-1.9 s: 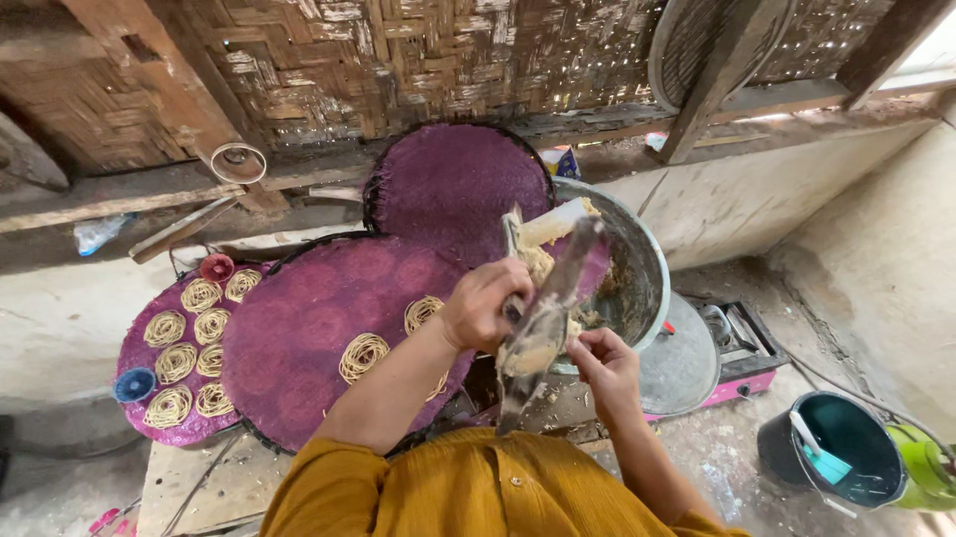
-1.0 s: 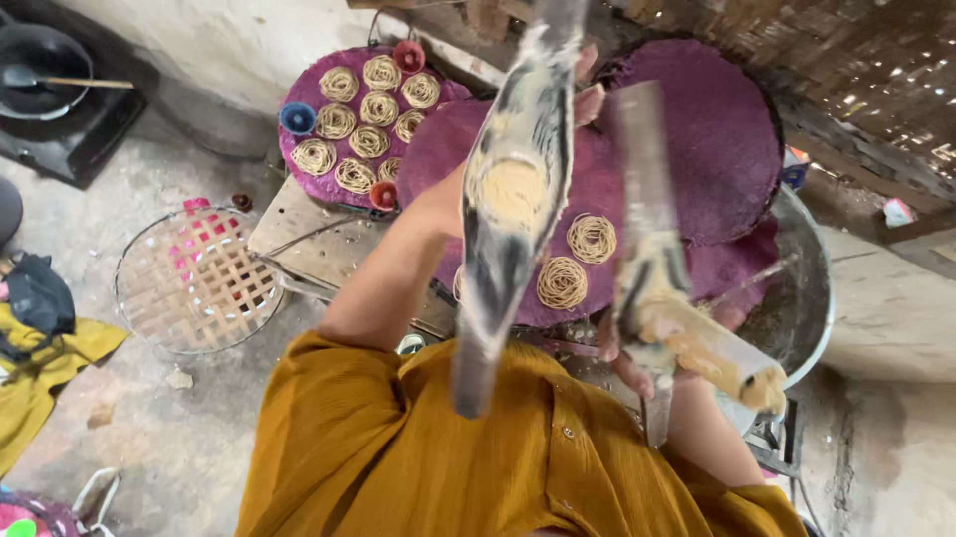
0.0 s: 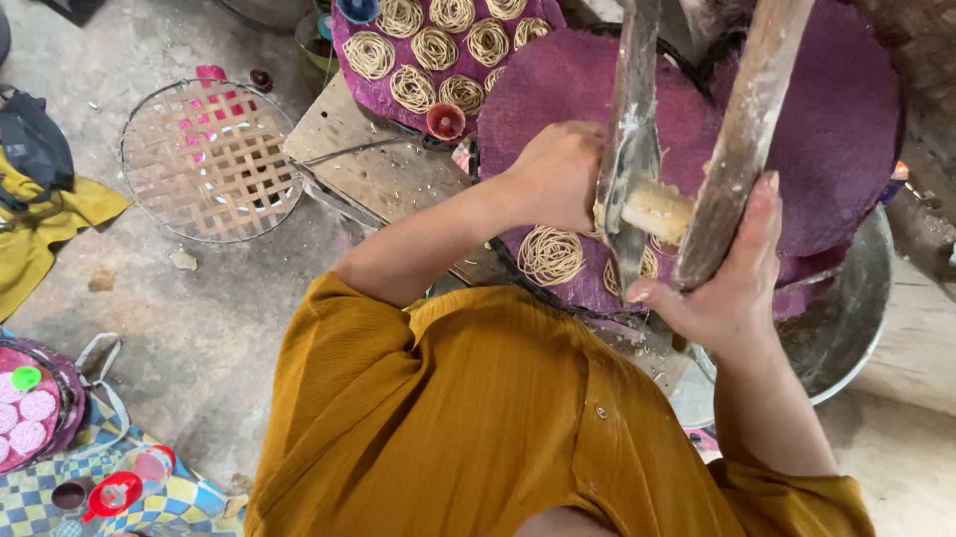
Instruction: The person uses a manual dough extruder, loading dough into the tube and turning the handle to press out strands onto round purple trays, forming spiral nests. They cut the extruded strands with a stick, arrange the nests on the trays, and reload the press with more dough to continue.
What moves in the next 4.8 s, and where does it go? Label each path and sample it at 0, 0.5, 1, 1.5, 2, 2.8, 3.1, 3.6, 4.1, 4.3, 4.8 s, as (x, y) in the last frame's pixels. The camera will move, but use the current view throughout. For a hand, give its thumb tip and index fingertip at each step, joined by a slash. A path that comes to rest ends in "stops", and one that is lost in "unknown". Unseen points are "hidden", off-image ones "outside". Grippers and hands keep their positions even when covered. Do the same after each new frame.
dough press barrel with two handles: (624, 201) (596, 221) (575, 158) (564, 164) (548, 168) (626, 138) (627, 149) (636, 133) (604, 152) (630, 150) (690, 156)
wooden-handled press plunger: (710, 216) (721, 207) (638, 149) (633, 161) (602, 171) (679, 135) (675, 137) (677, 137) (640, 157) (667, 158) (733, 152)
left hand: (618, 213)/(612, 175) (552, 92)/outside outside outside outside unknown
right hand: (642, 293)/(774, 180) (772, 297)/(652, 249) (689, 231)/(643, 205) (682, 276)/(649, 256) (650, 284)/(622, 236) (722, 214)/(678, 220) (708, 214)/(674, 228) (691, 225)/(688, 202) (657, 234)/(651, 219) (684, 241)/(671, 227) (745, 221)/(711, 233)

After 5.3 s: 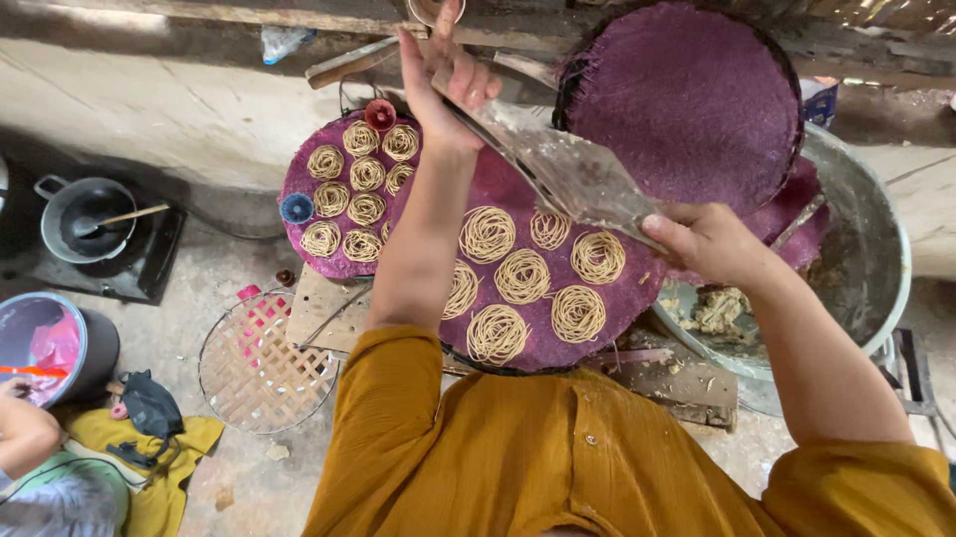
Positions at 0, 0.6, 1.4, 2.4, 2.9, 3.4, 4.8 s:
dough press barrel with two handles: (553, 191) (536, 207) (675, 190) (782, 292) (819, 330) (758, 269) (689, 254)
wooden-handled press plunger: (583, 175) (567, 199) (714, 182) (832, 272) (933, 337) hidden (851, 246)
wooden-handled dough spatula: (795, 227) (795, 227) (795, 227) (795, 227) (795, 227) hidden (823, 289)
left hand: (393, 24)/outside (377, 58)/(444, 33) (429, 92)/(497, 66) (774, 290)/(763, 278) (787, 316)/(775, 307) (771, 287)/(770, 261) (749, 265)/(754, 221)
right hand: (652, 224)/(652, 226) (632, 243)/(633, 227) (756, 268)/(715, 271) (843, 344)/(832, 324) (883, 352)/(903, 324) unknown

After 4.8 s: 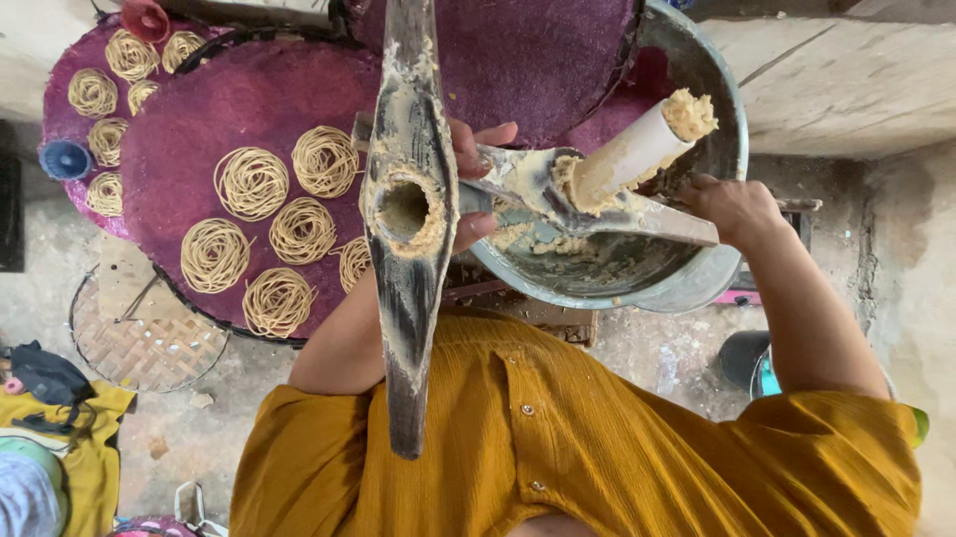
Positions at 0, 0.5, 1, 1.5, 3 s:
dough press barrel with two handles: (406, 212) (395, 211) (409, 217) (422, 220) (524, 255)
wooden-handled press plunger: (590, 186) (573, 186) (578, 194) (583, 200) (566, 270)
wooden-handled dough spatula: (680, 198) (736, 210) (754, 204) (722, 235) (685, 242)
left hand: (497, 214)/(467, 166) (492, 222)/(468, 176) (501, 226)/(480, 181) (509, 233)/(487, 181) (527, 265)/(532, 213)
right hand: (683, 217)/(673, 190) (656, 242)/(663, 232) (684, 222)/(698, 229) (646, 262)/(653, 250) (751, 267)/(735, 252)

